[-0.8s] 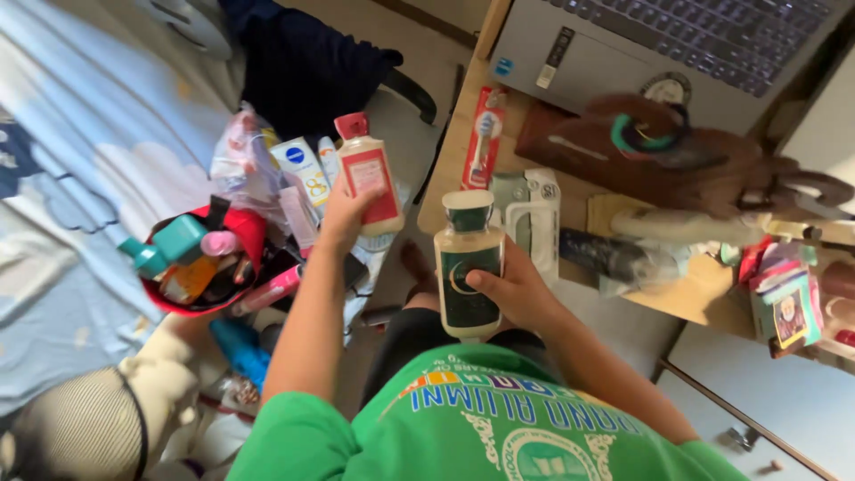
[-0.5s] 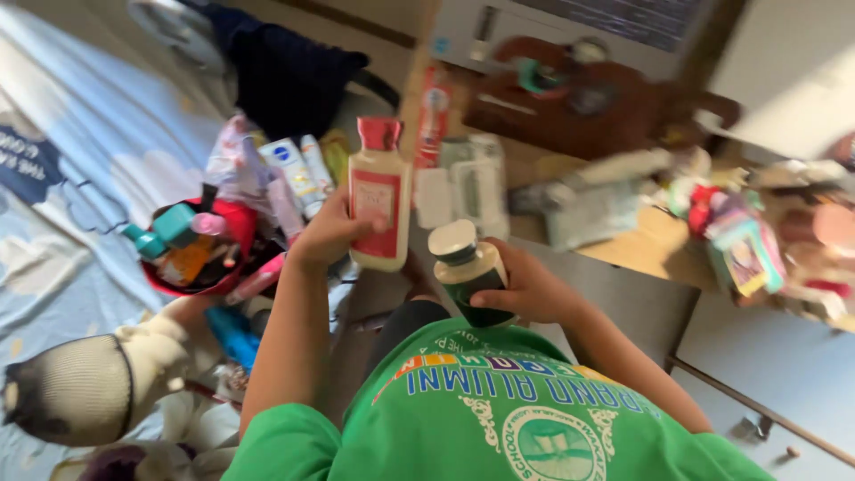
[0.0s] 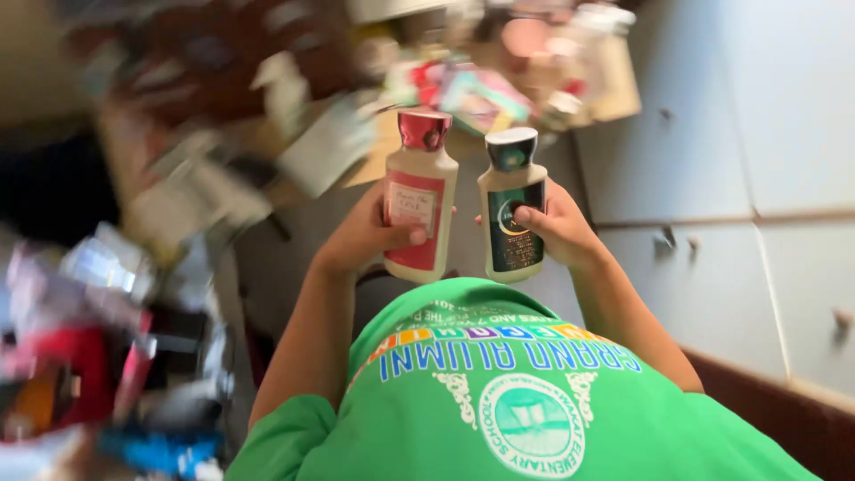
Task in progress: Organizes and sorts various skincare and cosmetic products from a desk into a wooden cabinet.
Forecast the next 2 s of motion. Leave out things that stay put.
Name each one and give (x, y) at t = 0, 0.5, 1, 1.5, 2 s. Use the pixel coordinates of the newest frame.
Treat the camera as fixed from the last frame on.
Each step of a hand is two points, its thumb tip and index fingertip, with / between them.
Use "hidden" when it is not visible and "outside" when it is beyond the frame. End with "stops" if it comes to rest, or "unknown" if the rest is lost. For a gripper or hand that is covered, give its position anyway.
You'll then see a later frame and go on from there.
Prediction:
lotion bottle with red label and cap: (418, 200) (624, 164) (826, 68) outside outside
lotion bottle with dark green label: (513, 210) (715, 220) outside outside outside
left hand: (422, 241)/(433, 185) (634, 188)/(632, 157) (841, 73)/(834, 55) outside outside
right hand: (521, 215)/(496, 185) (737, 214)/(711, 193) outside outside outside

